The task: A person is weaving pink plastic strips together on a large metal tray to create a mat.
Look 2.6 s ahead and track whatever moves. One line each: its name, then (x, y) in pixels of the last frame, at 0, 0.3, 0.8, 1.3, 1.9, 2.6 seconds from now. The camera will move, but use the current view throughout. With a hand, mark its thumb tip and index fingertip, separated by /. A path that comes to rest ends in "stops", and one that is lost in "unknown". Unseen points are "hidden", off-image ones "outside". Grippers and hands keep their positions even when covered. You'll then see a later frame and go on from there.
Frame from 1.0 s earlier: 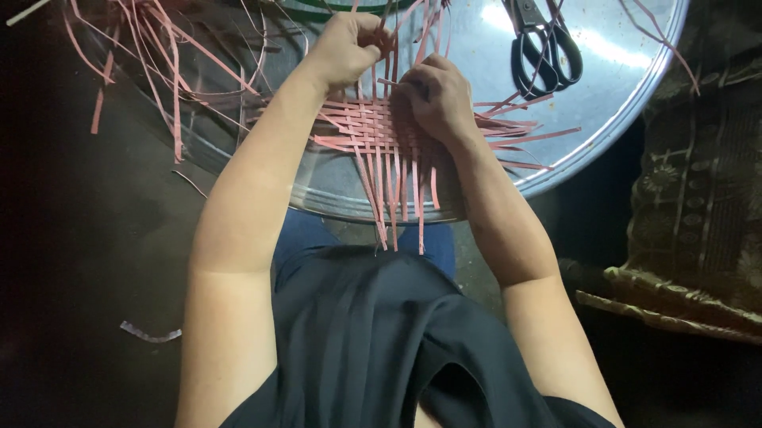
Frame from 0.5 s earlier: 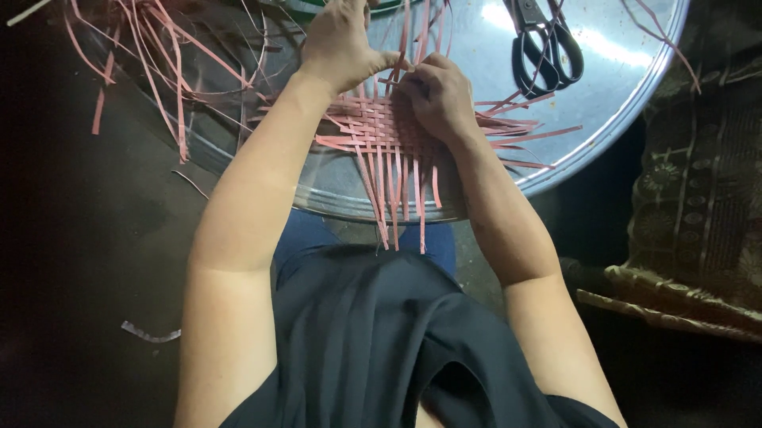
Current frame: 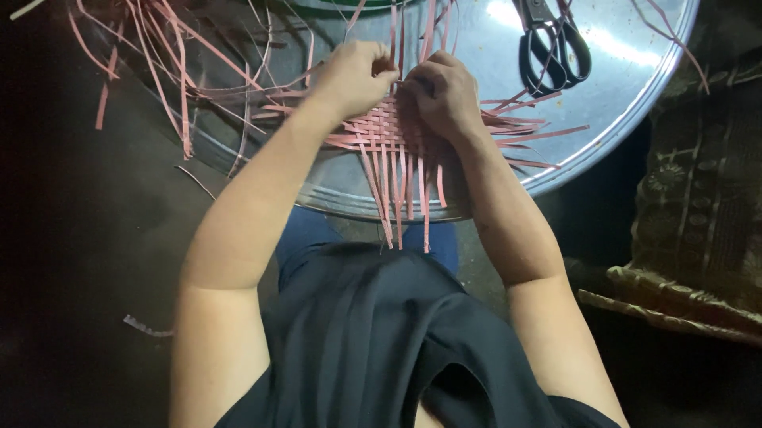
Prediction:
pink plastic strip: (400, 81) (397, 78) (396, 79) (389, 86) (373, 78) (378, 74)
left hand: (395, 74)/(392, 76) (386, 74)/(384, 76) (385, 72)/(402, 60) (367, 74)/(382, 59) (346, 70)/(355, 62) (368, 88)/(361, 80)
right hand: (410, 81)/(408, 80) (409, 82)/(411, 79) (407, 81)/(407, 80) (394, 89)/(401, 80) (394, 90)/(402, 79) (380, 79)/(378, 69)

